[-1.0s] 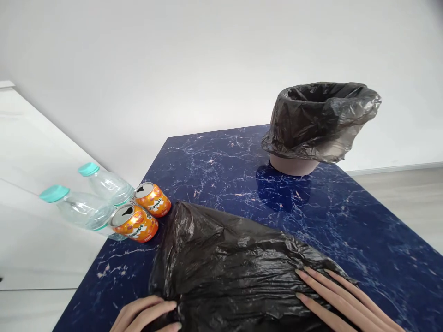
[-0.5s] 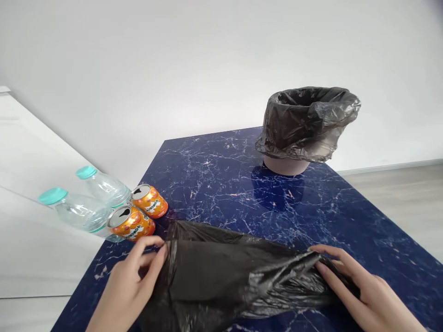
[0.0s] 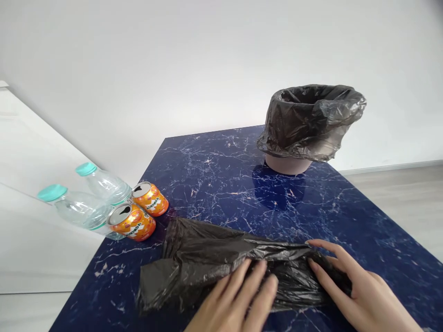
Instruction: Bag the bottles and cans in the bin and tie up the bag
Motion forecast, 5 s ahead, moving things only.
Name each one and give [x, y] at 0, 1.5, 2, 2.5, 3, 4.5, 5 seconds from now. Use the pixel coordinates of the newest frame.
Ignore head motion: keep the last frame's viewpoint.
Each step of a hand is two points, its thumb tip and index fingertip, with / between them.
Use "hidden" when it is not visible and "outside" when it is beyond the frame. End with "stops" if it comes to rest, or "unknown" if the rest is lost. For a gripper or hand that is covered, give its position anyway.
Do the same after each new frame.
flat black plastic bag: [239, 263] [230, 213] [232, 211] [230, 202] [234, 197] [310, 262] [275, 246]
left hand: outside/[268, 275] [212, 213]/[211, 196] [212, 212]/[211, 195] [209, 210]/[207, 196] [191, 202]/[205, 206] [251, 285]/[252, 257] [237, 238]/[239, 248]
right hand: [313, 262]/[307, 239] [246, 197]/[237, 184] [261, 183]/[258, 177] [224, 243]/[216, 222] [227, 218]/[231, 223] unknown

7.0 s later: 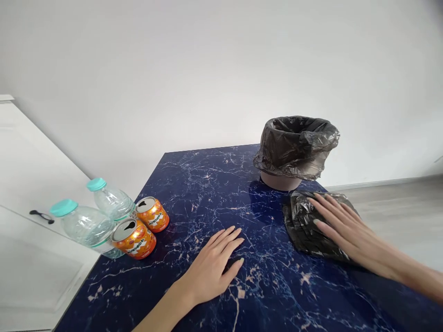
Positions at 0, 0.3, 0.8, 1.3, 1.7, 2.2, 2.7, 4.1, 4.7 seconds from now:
flat black plastic bag: [320, 224] [336, 224] [327, 215] stops
small mauve waste bin: [288, 155] [288, 155] [288, 155] [288, 155] [288, 155] [288, 155] [288, 155] [278, 155] [238, 189]
black bin liner bag: [295, 148] [295, 148] [295, 148] [295, 148] [295, 148] [295, 148] [295, 148] [282, 147] [239, 185]
left hand: [241, 262]/[248, 241] [241, 262]/[247, 239] [231, 207]/[232, 205] [234, 207]/[235, 219] [231, 206]/[232, 223] [230, 203]/[229, 226] [226, 201]/[226, 224] [227, 200]/[226, 221] [187, 197]/[194, 197]
right hand: [325, 231]/[308, 208] [314, 241]/[302, 217] [245, 221]/[240, 206] [236, 219]/[231, 204] [236, 219]/[231, 204] [236, 218]/[230, 204] [255, 137]/[249, 130] [274, 139]/[273, 136] [241, 183]/[234, 177]

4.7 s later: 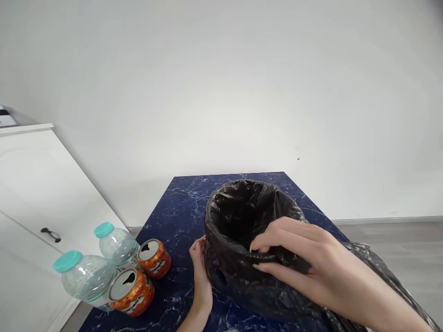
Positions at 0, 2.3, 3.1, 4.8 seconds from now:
clear bottle with teal cap: [89, 279] [152, 185] [232, 242] [232, 242]
clear bottle with teal cap: [119, 246] [119, 246] [119, 246] [235, 205]
left hand: [197, 243]/[203, 239] [149, 191]/[137, 126] [212, 203]/[201, 180] [207, 195]/[197, 173]
right hand: [263, 263]/[253, 254] [300, 245]/[293, 191] [306, 235]/[294, 185] unknown

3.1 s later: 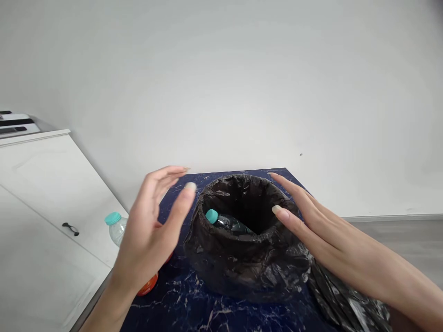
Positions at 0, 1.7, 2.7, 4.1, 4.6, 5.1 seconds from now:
clear bottle with teal cap: [120, 231] [216, 191] [239, 206] [245, 226] stops
orange soda can: [147, 282] [147, 282] [147, 282] [141, 277] [183, 247] [238, 209]
left hand: [192, 188]/[187, 170] [187, 181]/[178, 163] [236, 194]/[236, 180] [141, 277]/[132, 258] unknown

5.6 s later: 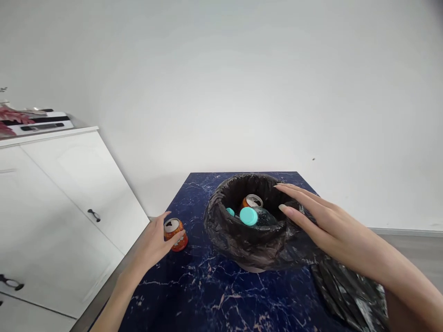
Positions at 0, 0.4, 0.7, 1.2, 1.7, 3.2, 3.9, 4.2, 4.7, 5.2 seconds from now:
black bin liner bag: [253, 229] [253, 229] [253, 229] [253, 229] [253, 229] [257, 192] [254, 196] [256, 188] stops
clear bottle with teal cap: [260, 218] [260, 218] [260, 218] [260, 218] [260, 218] [260, 218] [260, 218] [260, 218] [235, 199] [229, 193]
orange soda can: [176, 234] [172, 182] [245, 166] [259, 192] [251, 194] [251, 194] hidden hidden hidden hidden
left hand: [184, 228]/[172, 213] [174, 187]/[157, 173] [249, 169]/[238, 143] [260, 188]/[253, 175] [209, 184]/[215, 197] [186, 173]/[181, 166] [203, 208]/[219, 195] [219, 170]/[229, 171] [202, 147]/[204, 158] [218, 141]/[220, 153]
right hand: [284, 212]/[274, 186] [287, 205]/[278, 181] [291, 201]/[282, 178] [299, 200]/[286, 178] [298, 181]/[287, 185] [342, 177]/[359, 169] [333, 212]/[313, 193] [292, 174]/[281, 176] [332, 138]/[317, 151] [289, 108]/[274, 133]

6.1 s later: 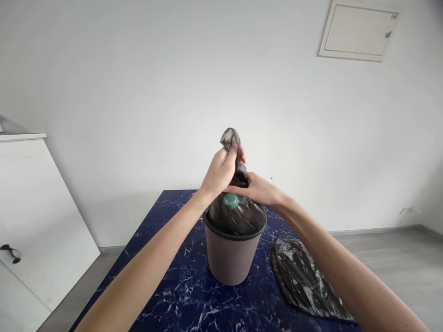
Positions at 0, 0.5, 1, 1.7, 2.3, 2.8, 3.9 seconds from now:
black bin liner bag: [235, 203] [265, 243] outside [229, 330] outside outside outside
clear bottle with teal cap: [233, 207] [264, 247] outside outside outside outside hidden
left hand: [243, 139]/[244, 161] [243, 178]/[214, 143] [322, 282]/[273, 192] [203, 262]/[210, 246] [172, 259]/[162, 305] [183, 273]/[178, 294] [232, 295]/[245, 299]

